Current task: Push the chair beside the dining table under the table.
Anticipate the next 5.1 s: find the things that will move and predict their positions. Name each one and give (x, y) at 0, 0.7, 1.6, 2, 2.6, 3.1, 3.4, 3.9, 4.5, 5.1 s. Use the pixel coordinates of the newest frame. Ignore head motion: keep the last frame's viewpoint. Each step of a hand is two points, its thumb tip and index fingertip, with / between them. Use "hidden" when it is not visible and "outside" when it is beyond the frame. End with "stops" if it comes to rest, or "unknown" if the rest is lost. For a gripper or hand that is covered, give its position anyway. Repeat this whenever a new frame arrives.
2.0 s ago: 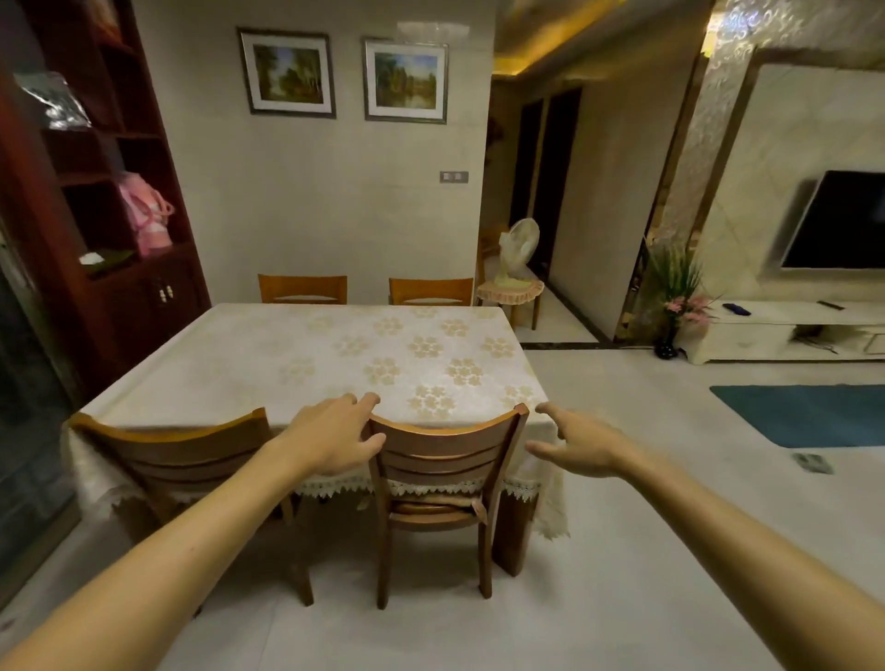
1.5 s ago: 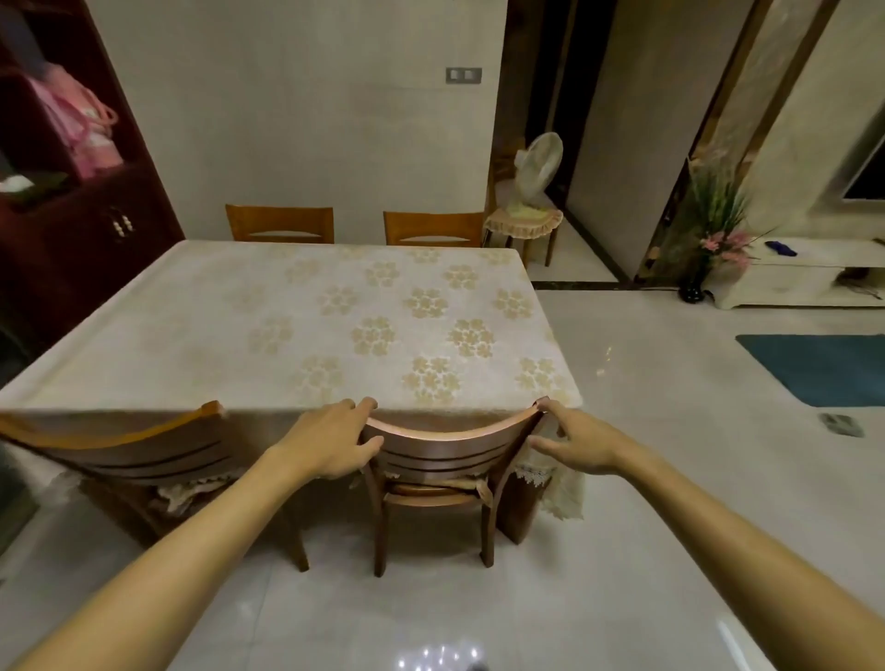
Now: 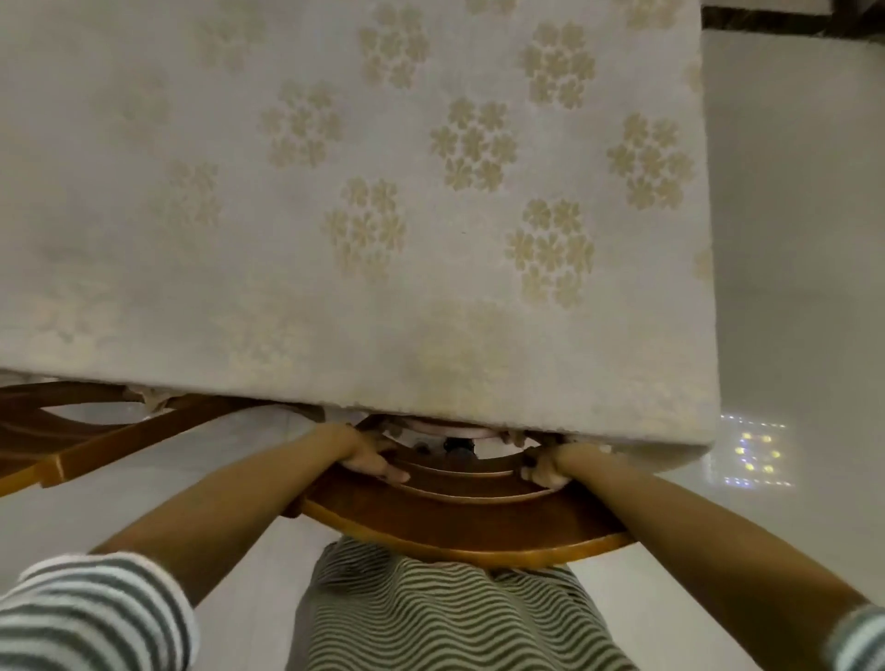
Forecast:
wooden chair with peach cushion: (459, 491) (461, 534) (461, 562) (449, 598) outside outside outside outside (353, 562) (353, 562)
left hand: (415, 476)/(397, 445) (418, 490)/(399, 460) (416, 555)/(384, 515) (394, 648)/(361, 593) outside outside outside outside outside outside
right hand: (522, 470)/(529, 447) (521, 486)/(534, 454) (518, 554)/(544, 511) (498, 649)/(530, 595) outside outside outside outside outside outside

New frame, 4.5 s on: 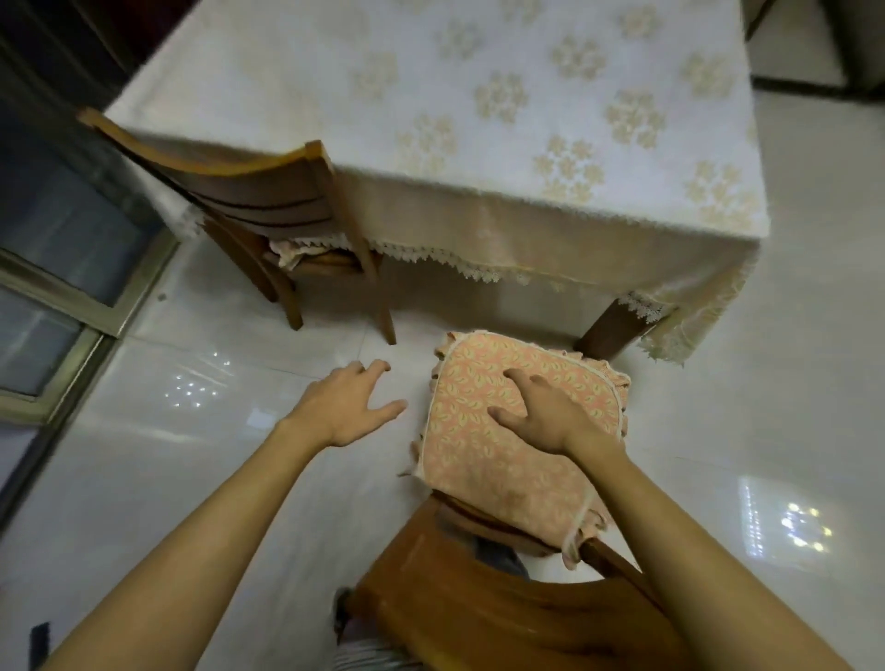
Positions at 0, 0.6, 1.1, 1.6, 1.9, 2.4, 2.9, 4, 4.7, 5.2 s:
wooden chair with crooked peach cushion: (270, 228) (270, 228) (270, 228) (270, 228) (270, 228) (270, 228) (257, 248) (255, 294) (239, 307) (187, 354)
left hand: (406, 399)/(387, 364) (70, 368)/(61, 309) (42, 203)/(31, 162) (78, 81)/(71, 54) (137, 79)/(145, 66) (204, 157)/(226, 160) (211, 186)/(224, 188) (205, 258)/(212, 257) (175, 290)/(185, 289) (89, 368)/(115, 355)
right hand: (487, 407)/(505, 371) (260, 355)/(309, 288) (241, 177)/(275, 137) (235, 85)/(262, 63) (271, 121)/(295, 108) (266, 156)/(277, 156) (301, 213)/(323, 215) (279, 271)/(326, 279) (255, 305)/(301, 319) (161, 392)/(235, 402)

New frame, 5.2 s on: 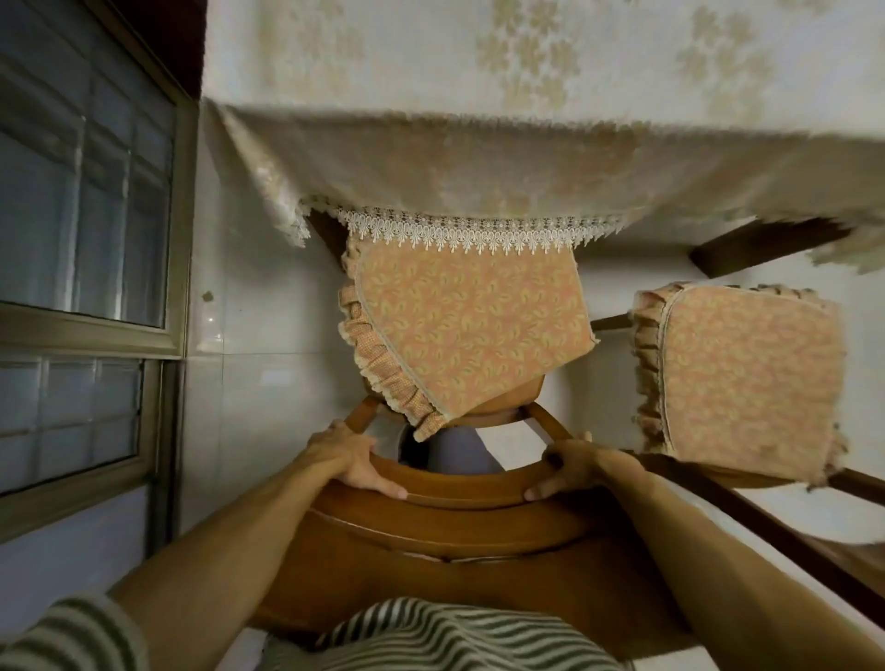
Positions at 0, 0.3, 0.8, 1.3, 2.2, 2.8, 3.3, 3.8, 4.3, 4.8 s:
wooden chair with crooked peach cushion: (463, 422) (459, 464) (466, 513) (467, 534) (610, 488) stops
left hand: (408, 491)/(372, 445) (405, 554)/(366, 503) (413, 615)/(372, 558) (414, 641)/(374, 581) (620, 581)/(589, 476) outside outside outside outside outside
right hand: (515, 496)/(539, 461) (516, 559)/(538, 519) (520, 617)/(541, 568) (525, 631)/(545, 577) (733, 586)/(769, 501) outside outside outside outside outside

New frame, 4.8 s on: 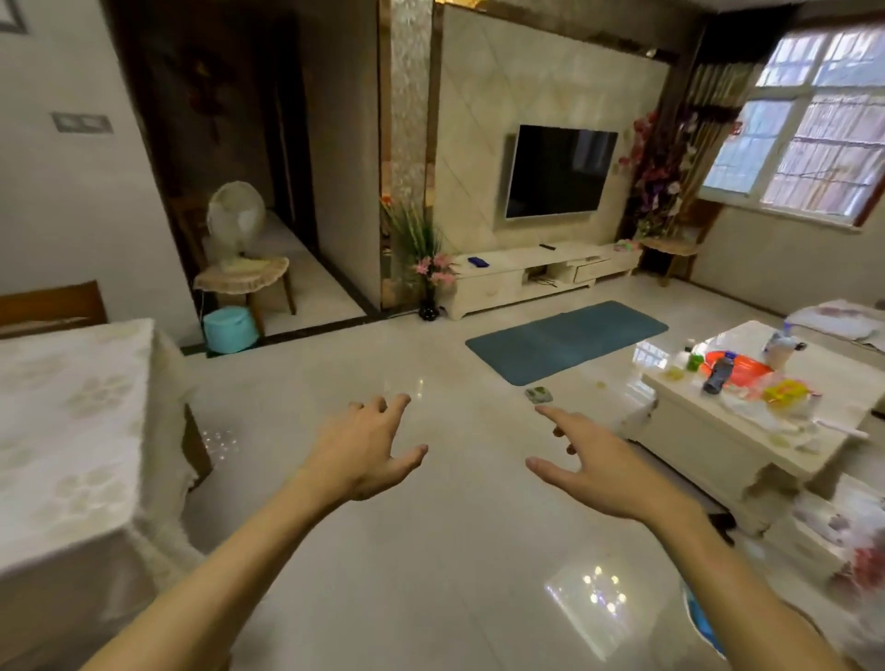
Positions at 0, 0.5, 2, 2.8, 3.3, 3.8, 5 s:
wooden chair with peach cushion: (48, 309) (48, 309) (48, 309) (48, 309) (48, 309) (48, 309) (17, 310)
left hand: (429, 437)/(412, 383) (376, 312)/(362, 287) (276, 215)/(263, 209) (128, 208)/(104, 204) (22, 228)/outside outside (52, 307)/(67, 326)
right hand: (526, 457)/(534, 398) (433, 305)/(436, 280) (304, 205)/(302, 197) (153, 202)/(138, 197) (42, 215)/(16, 213) outside outside

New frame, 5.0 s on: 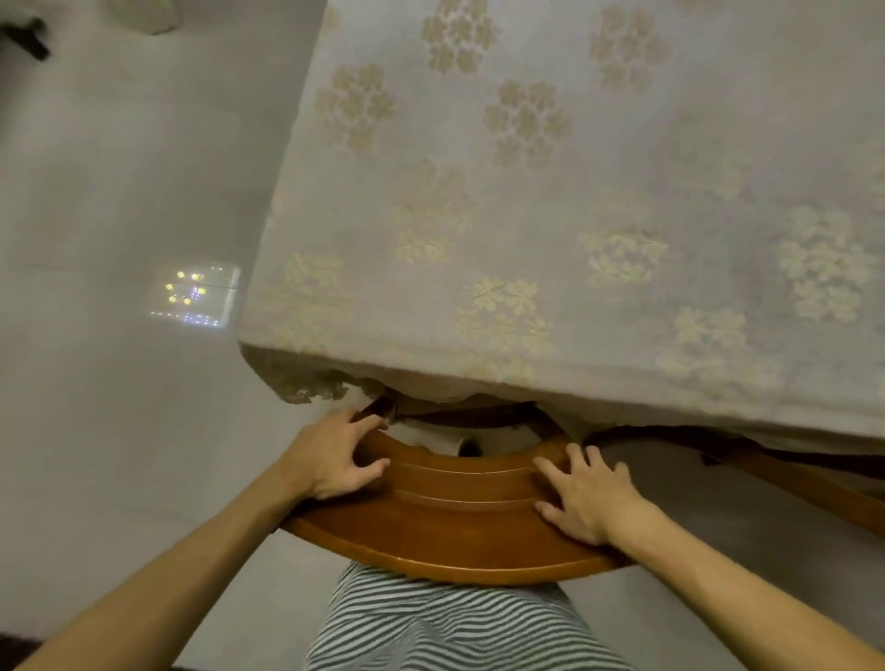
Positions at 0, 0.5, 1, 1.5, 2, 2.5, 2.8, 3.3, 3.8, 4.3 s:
wooden chair with peach cushion: (463, 491) (461, 536) (457, 537) (456, 519) (446, 556) (401, 620) (406, 644) (361, 637) (252, 619) (179, 591)
left hand: (392, 457)/(387, 417) (408, 523)/(393, 479) (412, 527)/(390, 484) (410, 522)/(379, 478) (392, 583)/(364, 531) outside/(300, 636) outside/(299, 648) outside/(262, 613) (95, 647)/(162, 567) (19, 606)/(89, 538)
right hand: (534, 499)/(535, 450) (509, 534)/(534, 485) (509, 534)/(533, 488) (512, 525)/(539, 481) (506, 594)/(536, 546) outside outside outside outside outside

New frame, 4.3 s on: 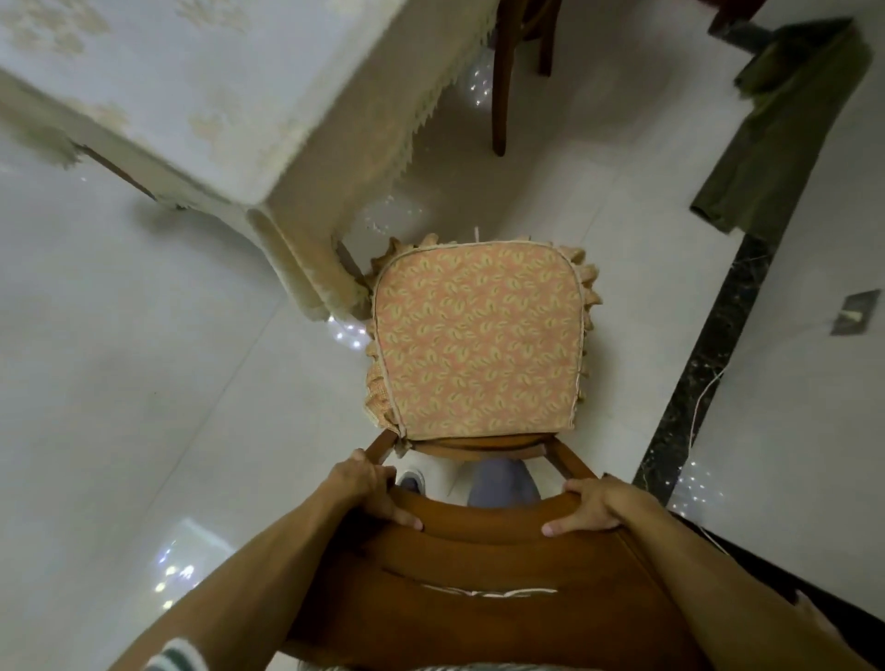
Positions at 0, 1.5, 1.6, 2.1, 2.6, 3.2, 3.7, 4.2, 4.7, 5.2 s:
wooden chair with peach cushion: (477, 436) (424, 484) stops
left hand: (426, 522)/(391, 482) (371, 489)/(359, 424) (387, 475)/(376, 400) (614, 494)/(610, 374) outside/(871, 399) outside outside outside outside outside
right hand: (540, 524)/(566, 481) (470, 491)/(498, 447) (499, 480)/(528, 430) (779, 573)/(849, 502) outside outside outside outside outside outside

